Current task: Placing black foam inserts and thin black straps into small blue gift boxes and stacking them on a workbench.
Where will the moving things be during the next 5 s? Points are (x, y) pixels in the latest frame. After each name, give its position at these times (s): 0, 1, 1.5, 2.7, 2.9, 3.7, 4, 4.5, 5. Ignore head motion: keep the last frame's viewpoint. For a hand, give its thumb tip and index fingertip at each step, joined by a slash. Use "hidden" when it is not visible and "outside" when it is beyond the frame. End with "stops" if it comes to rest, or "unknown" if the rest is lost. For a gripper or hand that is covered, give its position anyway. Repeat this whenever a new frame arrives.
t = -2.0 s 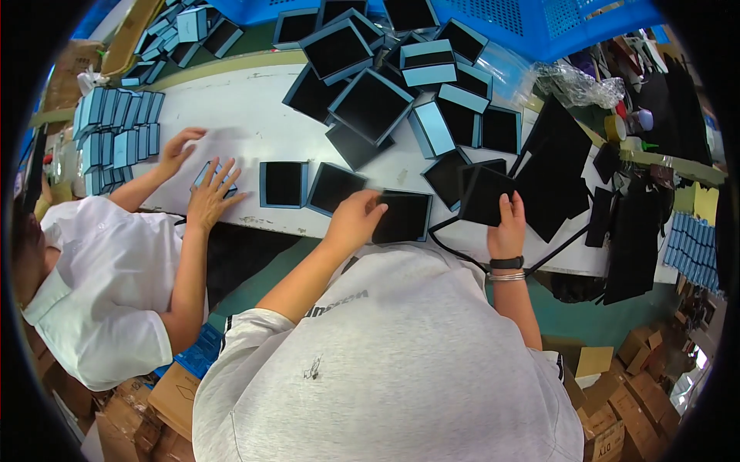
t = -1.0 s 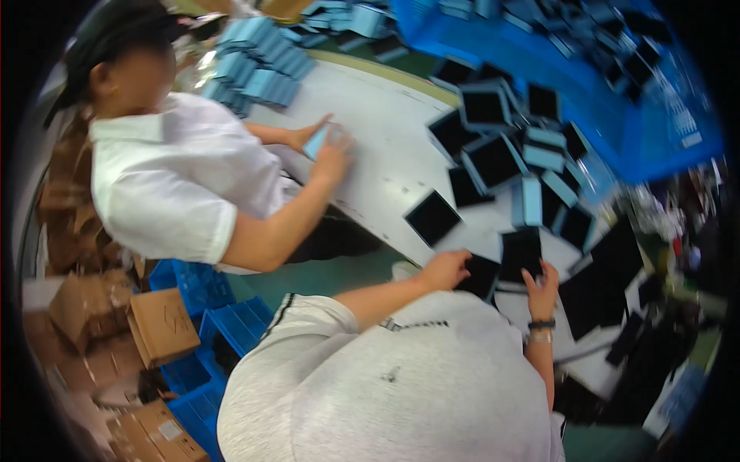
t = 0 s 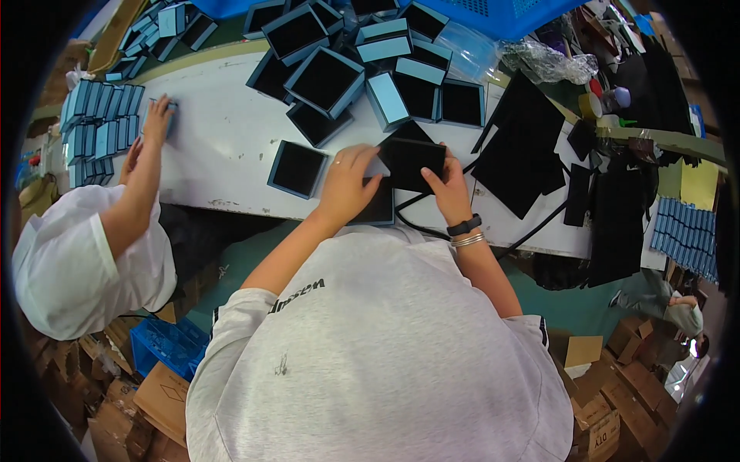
black foam insert: (413, 165) (412, 183) (489, 167) (496, 80) (480, 13) (502, 17) (488, 123) (431, 110) (431, 146)
small blue gift box: hidden hidden hidden hidden outside outside (427, 63) (425, 123) (421, 142)
small blue gift box: (372, 202) (372, 202) (364, 178) (327, 171) stops
left hand: (377, 179)/(378, 155) (384, 164)/(399, 152) (343, 163)/(346, 154) (395, 115)/(415, 99) (395, 119)/(411, 110) (413, 141)/(420, 132) (409, 94)/(399, 74) (408, 107)/(397, 103) (414, 141)/(385, 116)
right hand: (424, 170)/(433, 159) (416, 196)/(422, 170) (491, 176)/(497, 161) (506, 68)/(509, 60) (482, 2)/outside (510, 5)/outside (484, 98)/(474, 73) (458, 80)/(464, 67) (457, 114)/(453, 96)

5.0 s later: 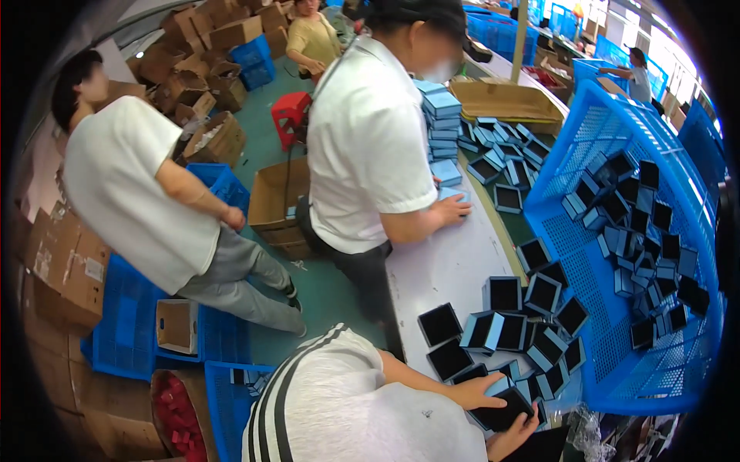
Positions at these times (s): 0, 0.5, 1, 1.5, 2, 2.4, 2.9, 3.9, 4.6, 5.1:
black foam insert: (501, 412) (480, 413) hidden hidden hidden hidden hidden hidden hidden hidden
small blue gift box: (504, 408) (484, 411) (478, 404) (469, 407) (459, 401) (446, 299) (460, 269) stops
small blue gift box: hidden hidden hidden (643, 332) (643, 332) (643, 332) (644, 325) (527, 395) (465, 426) (461, 428)
left hand: (502, 404)/(506, 379) (487, 401)/(488, 381) (480, 411)/(480, 391) (456, 407)/(472, 388) (445, 396)/(453, 377) (439, 283)/(426, 289) (423, 273)/(421, 266) (493, 396)/(509, 375) (450, 420)/(466, 400) (450, 420)/(463, 402)
right hand: (527, 414)/(535, 405) (505, 419)/(508, 411) (485, 425)/(500, 417) (451, 420)/(471, 408) (439, 415)/(458, 402) (563, 414)/(579, 411) (639, 340)/(652, 335) (513, 406)/(525, 397) (484, 431)/(496, 415) (481, 432)/(493, 417)

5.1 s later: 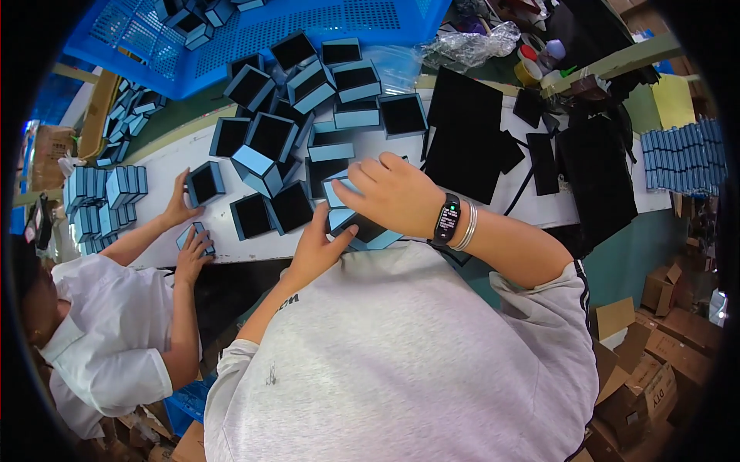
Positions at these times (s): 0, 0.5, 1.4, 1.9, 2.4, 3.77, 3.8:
small blue gift box: (361, 222) (337, 216) (292, 182) (405, 166) (362, 178) (356, 183) (356, 183)
small blue gift box: (293, 207) (293, 207) (293, 207) (282, 213) (243, 202) stops
small blue gift box: (252, 216) (252, 216) (252, 216) (254, 220) (223, 234) stops
small blue gift box: (325, 177) (325, 177) (325, 177) (333, 182) (279, 173) (316, 206) (315, 204)
black foam insert stack: hidden hidden hidden hidden (442, 150) (469, 158) (469, 155)
left hand: (354, 229)/(336, 207) (331, 222)/(320, 211) (310, 216)/(312, 184) (319, 219)/(326, 199) (285, 204)/(285, 195) (313, 217)/(312, 213) (313, 216)/(312, 212)
right hand: (367, 198)/(343, 183) (332, 190)/(310, 179) (350, 204)/(349, 172) (440, 185)/(443, 180) (396, 183)/(403, 178) (444, 174)/(478, 153) (447, 174)/(478, 153)

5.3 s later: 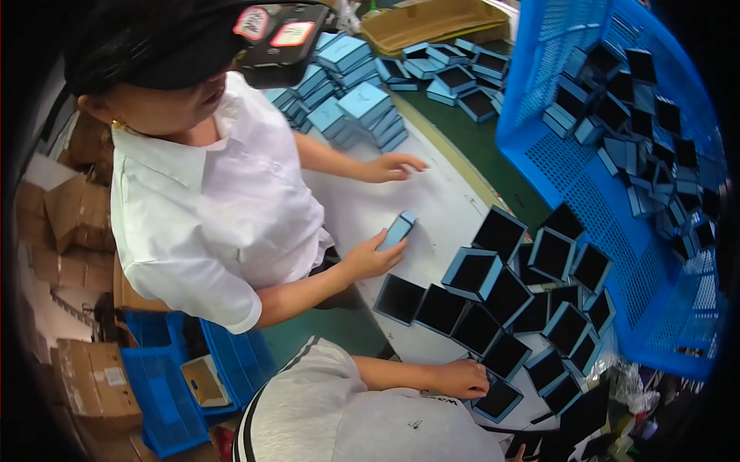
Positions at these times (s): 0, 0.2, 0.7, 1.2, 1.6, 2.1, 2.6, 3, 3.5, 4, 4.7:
black foam insert stack: (534, 447) (540, 448) (544, 448) (541, 440) (544, 439) outside outside outside outside (513, 410) (487, 414)
black foam offcut strip: hidden hidden hidden hidden hidden outside (535, 450) (534, 447) (589, 408) stops
left hand: (481, 396)/(481, 394) (485, 398)/(483, 395) (483, 408)/(482, 405) (477, 421)/(477, 417) (477, 426)/(479, 422) (510, 448)/(531, 421) (511, 444)/(521, 437) (524, 443)/(537, 437) (583, 394)/(580, 375) (465, 399)/(485, 389) (468, 403)/(486, 392)
right hand: (522, 440)/(541, 451) (521, 447)/(541, 456) (523, 447)/(541, 459) (522, 446)/(547, 452) (522, 444)/(546, 449) outside/(548, 459) (493, 459)/(512, 443) outside/(526, 454) outside (502, 413)/(530, 407) (475, 415)/(492, 403)

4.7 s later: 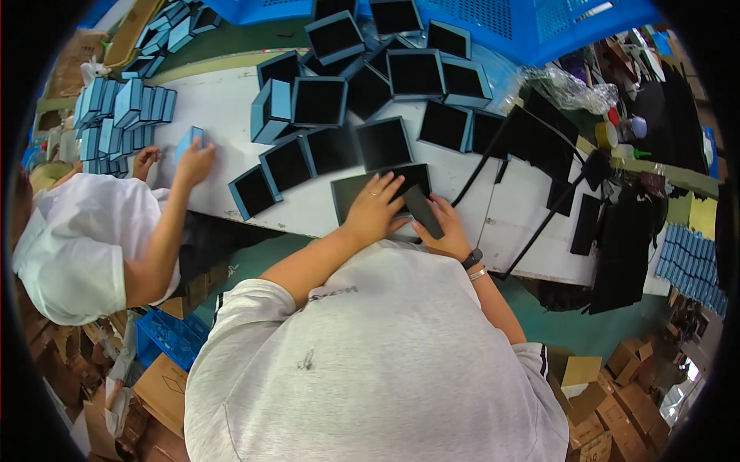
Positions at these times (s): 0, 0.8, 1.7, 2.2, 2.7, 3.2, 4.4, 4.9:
small blue gift box: (410, 181) (410, 181) (410, 181) (410, 181) (410, 181) (417, 183) (365, 204) (371, 188)
small blue gift box: (353, 198) (357, 201) (357, 198) (358, 203) (367, 198) (372, 198) (329, 195) (332, 179)
black foam insert stack: (421, 211) (372, 204) (357, 197) (359, 202) (368, 196) hidden hidden hidden
black foam insert stack: hidden hidden hidden hidden hidden hidden (530, 140) (545, 169)
left hand: (404, 219)/(409, 195) (340, 199)/(327, 189) (344, 211)/(336, 205) (347, 221)/(335, 202) (356, 215)/(348, 196) (365, 212)/(366, 195) (351, 230)/(353, 220) (354, 210)/(354, 208)
right hand: (418, 223)/(425, 199) (401, 210)/(386, 171) (377, 226)/(372, 197) (376, 230)/(370, 205) (383, 230)/(382, 218) (428, 195)/(428, 176) (448, 179)/(449, 168) (486, 182)/(513, 166)

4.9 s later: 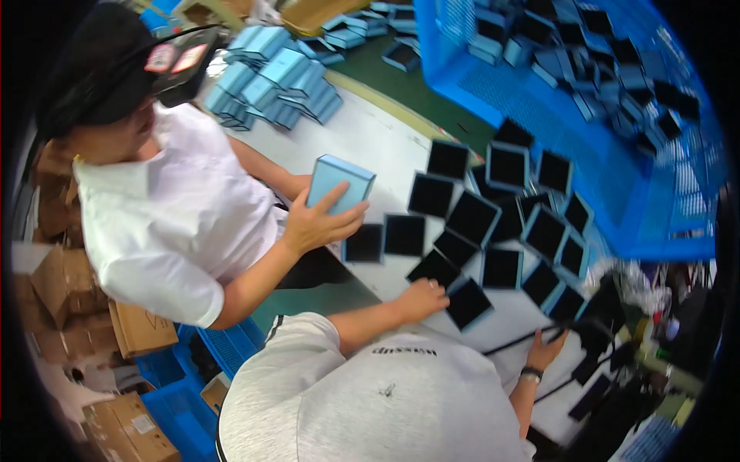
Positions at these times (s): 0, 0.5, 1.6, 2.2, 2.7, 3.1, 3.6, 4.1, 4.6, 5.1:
small blue gift box: (468, 304) (470, 302) hidden (509, 349) (509, 349) (509, 349) hidden hidden hidden hidden
black foam insert stack: (587, 341) (591, 335) (554, 364) (524, 371) (533, 353) (537, 361) (531, 358) (526, 367) (525, 361) (511, 361)
thin black strap: (517, 341) (522, 363) (548, 304) (549, 307) (597, 323) stops
black foam insert: hidden hidden hidden hidden (556, 363) (624, 363) (603, 380) (545, 368) (626, 372) (523, 368)
left hand: (437, 307)/(438, 305) (422, 301)/(436, 294) (493, 290)/(496, 286) (492, 289)/(490, 290) (512, 352)/(510, 346) (507, 347)/(512, 339) (498, 341)/(504, 330) (494, 348)/(498, 336) (491, 342)/(493, 331) (485, 342)/(488, 330)
right hand: (539, 331)/(565, 327) (545, 353)/(558, 345) (561, 361)/(566, 347) (526, 368)/(539, 351) (565, 368)/(577, 361) (611, 373)/(627, 373) (596, 395)/(615, 386) (570, 377)/(596, 365) (615, 377)/(629, 375) (540, 371)/(568, 352)

